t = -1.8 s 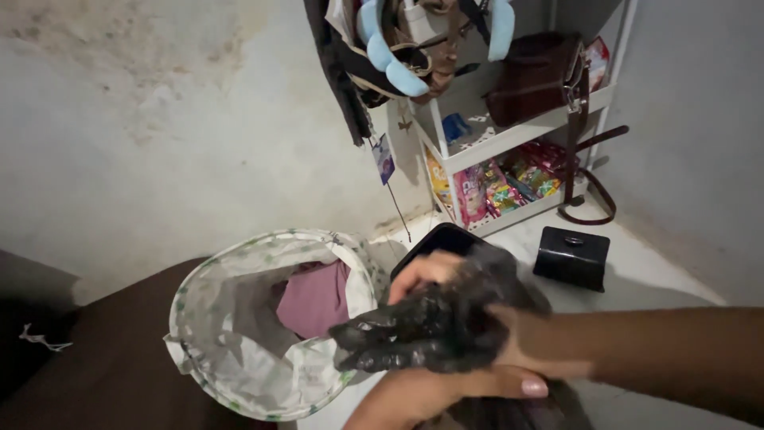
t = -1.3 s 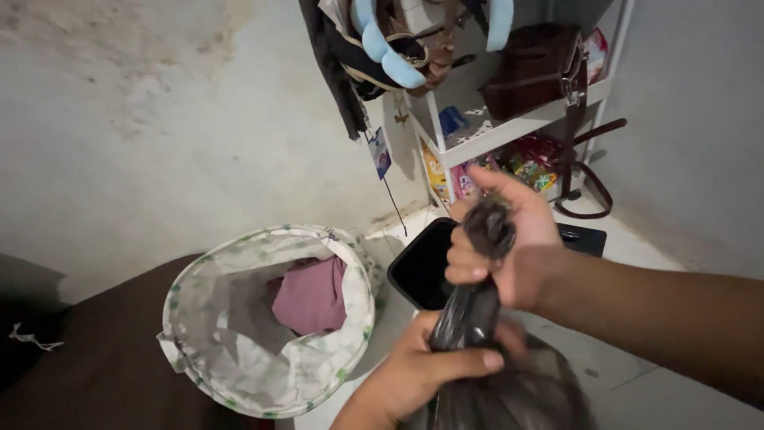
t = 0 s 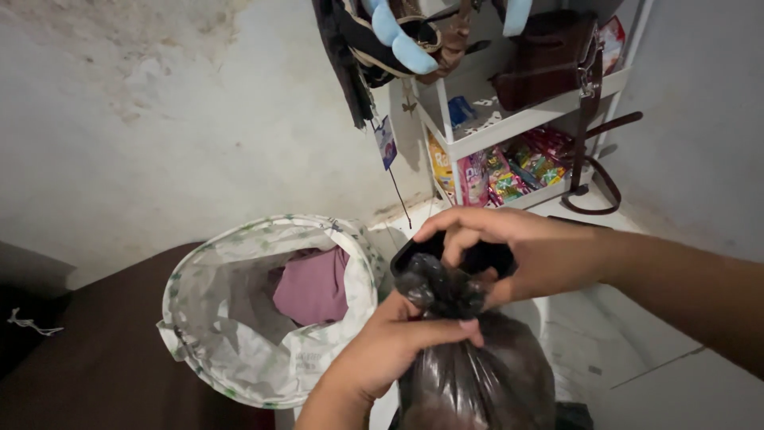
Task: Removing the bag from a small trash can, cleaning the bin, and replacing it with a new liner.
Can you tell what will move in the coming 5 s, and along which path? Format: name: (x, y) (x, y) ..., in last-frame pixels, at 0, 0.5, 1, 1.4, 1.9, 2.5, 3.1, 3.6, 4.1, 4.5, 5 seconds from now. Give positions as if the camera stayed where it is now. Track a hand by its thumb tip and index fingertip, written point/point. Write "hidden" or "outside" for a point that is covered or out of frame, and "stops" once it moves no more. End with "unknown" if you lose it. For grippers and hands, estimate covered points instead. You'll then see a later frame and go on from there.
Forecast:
filled black trash bag: (475, 364) (463, 346) (450, 357) (468, 334) (458, 314) (485, 334) (482, 304) (534, 323) (585, 264) (598, 305) (598, 305)
clear plastic pack of trash bags: (571, 410) (571, 410) (571, 410) (571, 410) (571, 410) (571, 410) (571, 410) (571, 410) (571, 410) (571, 410) (520, 301)
left hand: (465, 326)/(477, 301) (446, 276)/(450, 281) (431, 293)/(434, 303) (435, 275)/(403, 262) (431, 280)/(428, 267) (427, 288)/(440, 274) (448, 282)/(455, 286) (483, 284)/(491, 272) (461, 312)/(424, 277) (422, 316)/(394, 311) (461, 344)/(435, 310)
right hand: (487, 321)/(417, 242) (454, 297)/(437, 258) (453, 295)/(429, 275) (452, 277)/(436, 264) (450, 282)/(440, 256) (470, 287)/(442, 291) (451, 250)/(446, 242) (478, 174)/(470, 200) (543, 200)/(551, 207) (551, 332)/(545, 321) (525, 305)/(512, 298)

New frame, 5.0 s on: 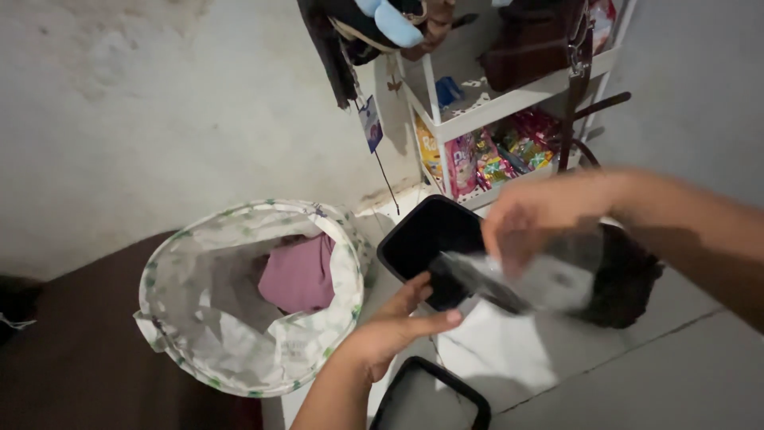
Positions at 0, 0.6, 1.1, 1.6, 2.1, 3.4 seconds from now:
clear plastic pack of trash bags: (519, 275) (404, 201) (408, 213) (388, 183) (421, 194) (404, 233)
left hand: (453, 316)/(427, 282) (396, 245)/(400, 269) (404, 249)/(396, 282) (386, 238)/(393, 262) (414, 260)/(389, 288) (417, 254)/(411, 240)
right hand: (519, 275)/(505, 268) (486, 139)/(488, 157) (511, 167)/(505, 182) (486, 134)/(477, 134) (477, 212)/(445, 214) (448, 234)/(453, 233)

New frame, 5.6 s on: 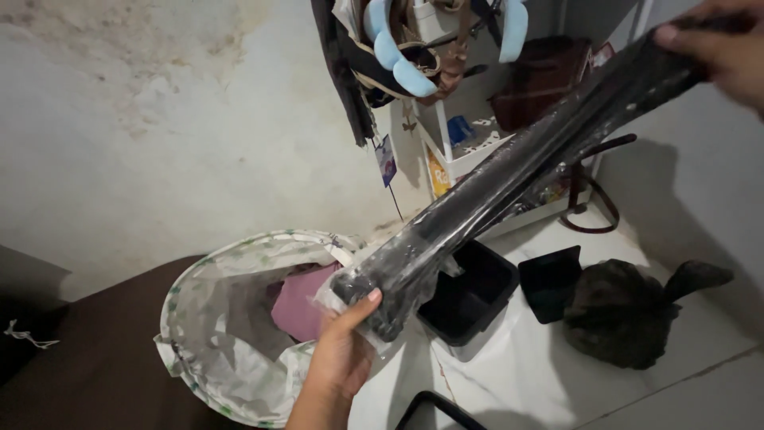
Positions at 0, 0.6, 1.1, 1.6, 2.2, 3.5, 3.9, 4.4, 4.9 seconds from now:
clear plastic pack of trash bags: (388, 287) (444, 313) (579, 399) (554, 380) (521, 354) hidden (471, 133) stops
empty black bin liner: (555, 143) (573, 193) (561, 216) (552, 148) (436, 277) (430, 299) (426, 308) (434, 305) (392, 266)
left hand: (376, 295)/(376, 271) (429, 298)/(433, 295) (595, 413)/(576, 382) unknown
right hand: (669, 35)/(675, 28) (640, 59)/(636, 69) (552, 138)/(555, 128) (601, 128)/(604, 130) (419, 256)/(409, 264) (451, 153)/(437, 141) (442, 256)/(419, 241) (417, 276)/(430, 279) (451, 218)/(467, 219)

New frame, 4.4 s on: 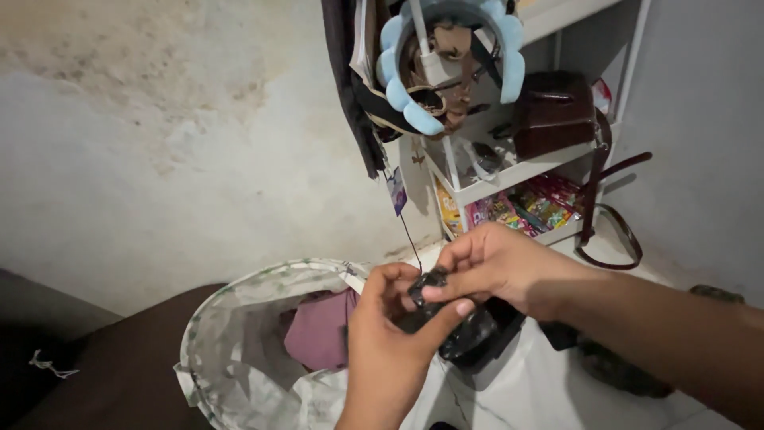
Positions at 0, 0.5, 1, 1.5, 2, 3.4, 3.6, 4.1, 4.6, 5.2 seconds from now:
empty black bin liner: (451, 317) (411, 280) (418, 299) (438, 314) (433, 300) (397, 283) (401, 286) (334, 265) (369, 286) (380, 226)
left hand: (460, 306)/(424, 283) (328, 267)/(330, 267) (378, 273)/(390, 293) (411, 280)/(424, 297) (409, 278)/(415, 291) (324, 312)/(325, 273) (332, 311)/(324, 260) (304, 310)/(290, 244) (314, 310)/(310, 263) (273, 289)/(263, 261)
right hand: (435, 289)/(447, 292) (466, 235)/(482, 236) (433, 313)/(449, 305) (434, 305)/(459, 302) (440, 283)/(440, 282) (489, 233)/(473, 225) (491, 226)/(475, 205) (442, 311)/(444, 309) (446, 302)/(427, 284) (490, 238)/(498, 213)

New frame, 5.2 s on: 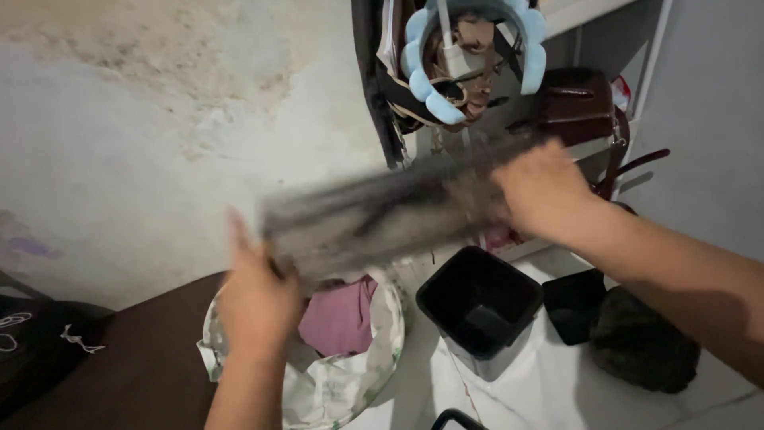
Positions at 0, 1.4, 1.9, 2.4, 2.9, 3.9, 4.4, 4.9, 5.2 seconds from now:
empty black bin liner: (394, 215) (456, 275) (453, 252) (527, 303) (488, 326) (509, 306) (504, 309) (464, 311) (490, 342)
white leaf-patterned laundry basket: (310, 352) (310, 352) (310, 352) (310, 352) (310, 352) (307, 295) (309, 309) stops
small black trash can: (480, 308) (480, 308) (480, 308) (480, 308) (480, 308) (480, 308) (480, 308) (474, 333) (491, 351)
left hand: (287, 274)/(278, 246) (367, 324)/(366, 289) (360, 327)/(355, 268) (450, 307)/(458, 288) (479, 346)/(477, 333) (372, 313)/(374, 289) (454, 326)/(447, 315) (436, 343)/(419, 322) (424, 339)/(423, 308)
right hand: (504, 230)/(513, 206) (546, 256)/(552, 224) (544, 254)/(550, 222) (516, 280)/(524, 259) (498, 338)/(485, 334) (504, 261)/(493, 256) (527, 282)/(516, 271) (513, 357)/(524, 334) (497, 331)/(530, 333)

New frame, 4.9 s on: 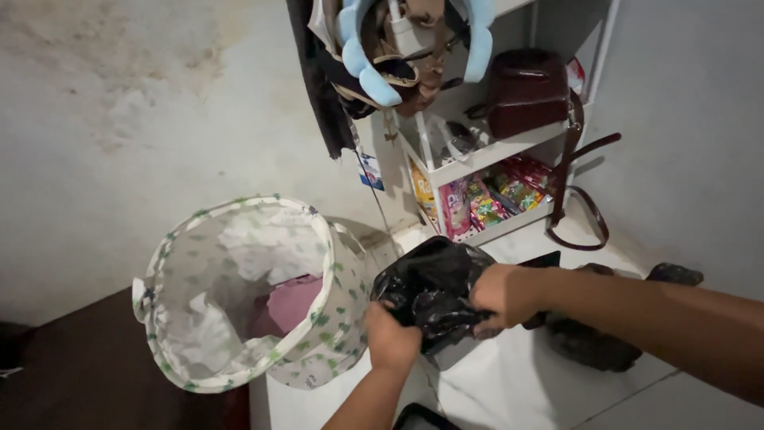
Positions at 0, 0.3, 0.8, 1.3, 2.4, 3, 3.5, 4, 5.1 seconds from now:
empty black bin liner: (436, 293) (461, 321) (441, 264) (388, 182) (433, 275) (457, 290) (459, 324) (459, 322) (450, 314)
small black trash can: (439, 311) (456, 327) (451, 340) stops
left hand: (409, 326)/(392, 307) (395, 322)/(395, 292) (371, 313)/(347, 279) (286, 278)/(284, 245) (298, 321)/(308, 260) (450, 352)/(450, 345) (465, 382)/(457, 379) (462, 373)/(458, 363) (382, 329)/(382, 311)
right hand: (483, 334)/(493, 312) (466, 309)/(499, 310) (536, 273)/(497, 233) (496, 218)/(499, 155) (534, 274)/(498, 229) (489, 330)/(483, 328) (497, 338)/(488, 341) (503, 343)/(489, 351) (516, 326)/(486, 332)

